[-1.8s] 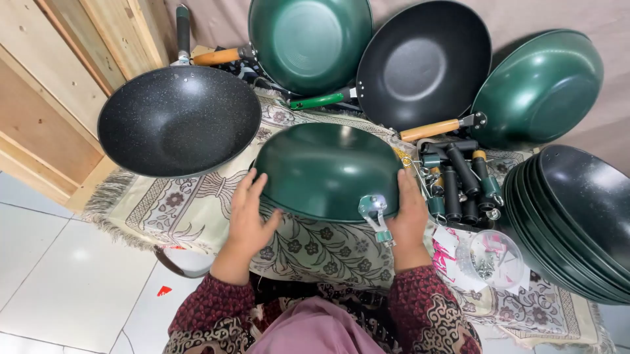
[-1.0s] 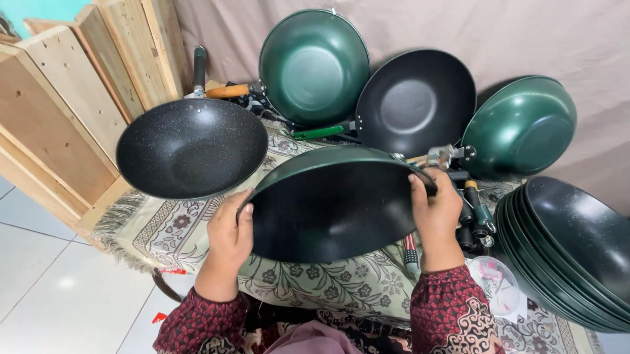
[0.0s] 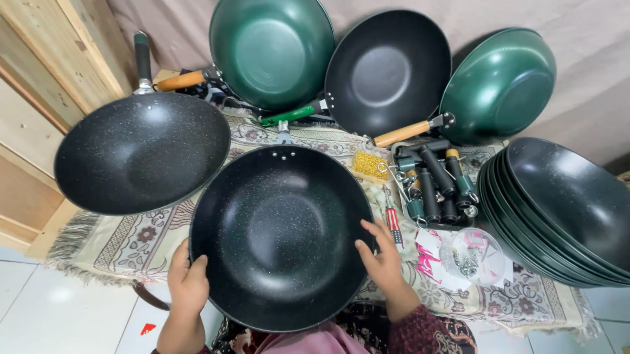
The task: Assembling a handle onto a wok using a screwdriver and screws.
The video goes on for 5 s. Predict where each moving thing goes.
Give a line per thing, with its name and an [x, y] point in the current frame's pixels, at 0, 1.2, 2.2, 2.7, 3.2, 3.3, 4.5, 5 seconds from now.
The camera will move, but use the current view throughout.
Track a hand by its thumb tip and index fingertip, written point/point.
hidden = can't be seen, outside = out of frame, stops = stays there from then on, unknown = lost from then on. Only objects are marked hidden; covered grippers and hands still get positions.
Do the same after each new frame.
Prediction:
speckled black wok with green exterior: [282, 238] [308, 236] [327, 240] stops
stars-and-stripes screwdriver: [393, 220] [393, 220] [428, 227] [365, 165] [344, 191] [340, 193] [329, 194] [328, 195]
left hand: [201, 257]/[209, 239] [234, 245]/[216, 218] [252, 242]/[241, 212] [304, 157]/[309, 149] [299, 168]/[310, 155] [298, 168]/[310, 155] [297, 166]/[304, 161] [297, 167]/[305, 164]
right hand: [360, 242]/[363, 223] [387, 246]/[393, 226] [437, 254]/[439, 231] [371, 188]/[376, 170] [353, 206]/[349, 191] [348, 209]/[345, 194] [338, 214]/[331, 200] [339, 214]/[331, 201]

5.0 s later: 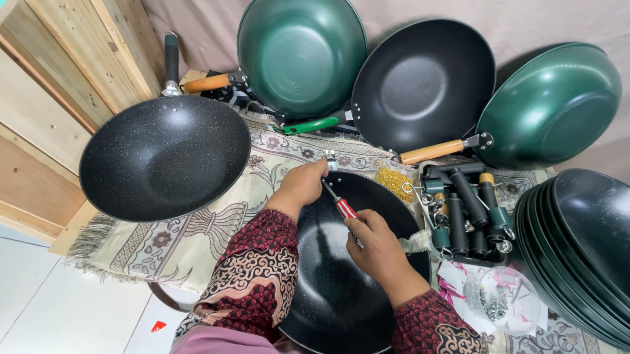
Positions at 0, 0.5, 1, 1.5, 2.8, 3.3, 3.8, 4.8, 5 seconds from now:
left hand: [315, 180]/[323, 177] [313, 180]/[324, 178] [314, 180]/[325, 177] [314, 181]/[326, 177] [328, 184]/[332, 183] [329, 181]/[332, 183] stops

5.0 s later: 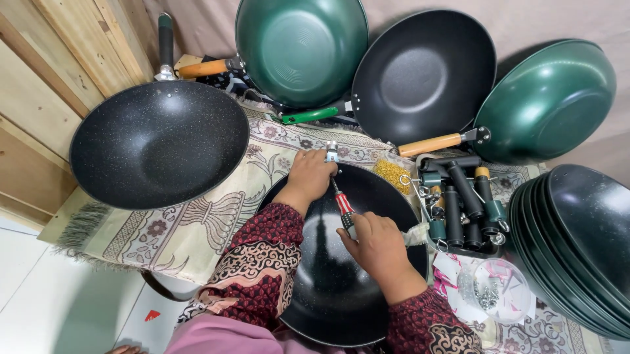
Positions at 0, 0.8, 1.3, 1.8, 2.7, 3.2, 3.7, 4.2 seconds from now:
stars-and-stripes screwdriver: [344, 205] [354, 203] [354, 202] [352, 200] [351, 199] [353, 199] [353, 200] [360, 200]
right hand: [343, 231]/[354, 219] [355, 226]/[359, 211] [354, 226]/[358, 210] [353, 221]/[356, 209] [357, 226]/[351, 216] [348, 223]/[355, 209] [348, 220]/[360, 207] [359, 218]/[370, 200]

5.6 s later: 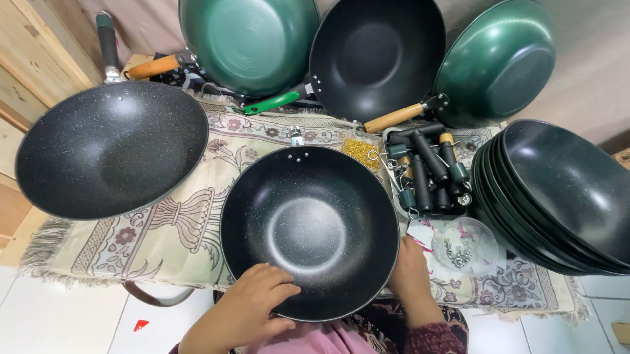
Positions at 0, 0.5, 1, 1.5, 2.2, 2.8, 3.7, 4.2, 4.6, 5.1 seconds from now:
speckled black wok with green exterior: [310, 233] [311, 233] [304, 228] [302, 228] [302, 226] [301, 225] [302, 227] [303, 216] [288, 199] [278, 194]
left hand: [293, 328]/[298, 291] [269, 278]/[266, 258] [240, 253]/[239, 237] [251, 265]/[251, 249] [256, 243]/[254, 223] [265, 184]/[264, 164] [268, 179]/[267, 161] [302, 278]/[311, 247] [292, 280]/[307, 266] [276, 276]/[293, 253]
right hand: [389, 260]/[391, 246] [388, 267]/[391, 246] [365, 294]/[369, 277] [381, 249]/[383, 240] [383, 231]/[386, 226] [355, 183]/[352, 173] [368, 184]/[359, 177] [375, 240]/[366, 221] [337, 272]/[338, 245] [417, 263]/[414, 252]

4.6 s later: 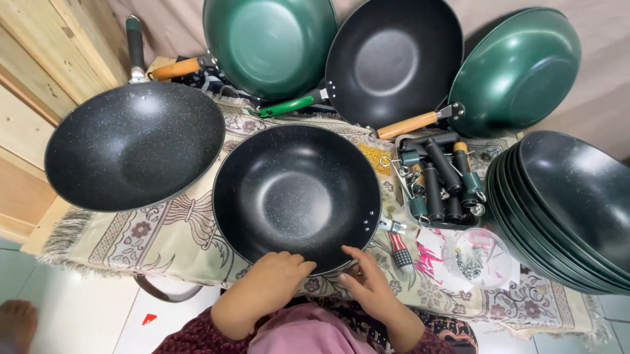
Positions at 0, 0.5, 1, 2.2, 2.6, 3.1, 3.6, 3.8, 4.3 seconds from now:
speckled black wok with green exterior: [296, 200] [287, 194] [283, 193] [282, 191] [286, 188] stops
black wok handle: [433, 191] [433, 191] [433, 191] [454, 220] [440, 264] [448, 266] [430, 268] [430, 270] [423, 271]
left hand: [296, 280]/[312, 268] [281, 275]/[298, 253] [371, 245]/[379, 228] [378, 233]/[379, 221] [381, 236]/[387, 229] [378, 236]/[384, 229] [379, 236]/[379, 235] [379, 239]/[383, 233] [380, 242]/[388, 233]
right hand: [342, 275]/[344, 248] [424, 270]/[421, 259] [390, 248]/[388, 234] [469, 242]/[478, 228] [460, 293]/[468, 281] [474, 295]/[481, 279] [452, 294]/[464, 276] [450, 298]/[460, 279] [441, 298]/[452, 283]

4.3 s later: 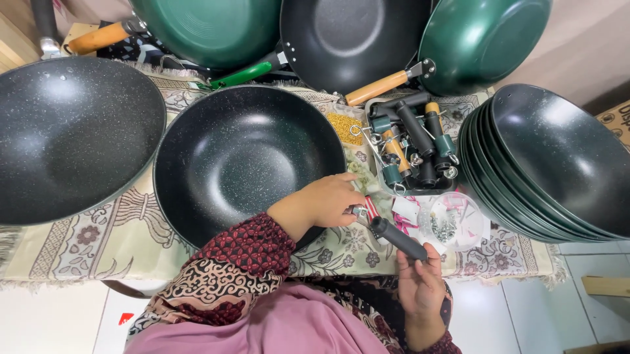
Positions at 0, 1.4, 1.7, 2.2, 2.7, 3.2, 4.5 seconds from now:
right hand: [417, 263]/[427, 247] [412, 259]/[421, 260] [416, 259]/[421, 262] [421, 257]/[425, 261] [423, 249]/[427, 254] [421, 247]/[426, 240] [419, 254]/[433, 246]

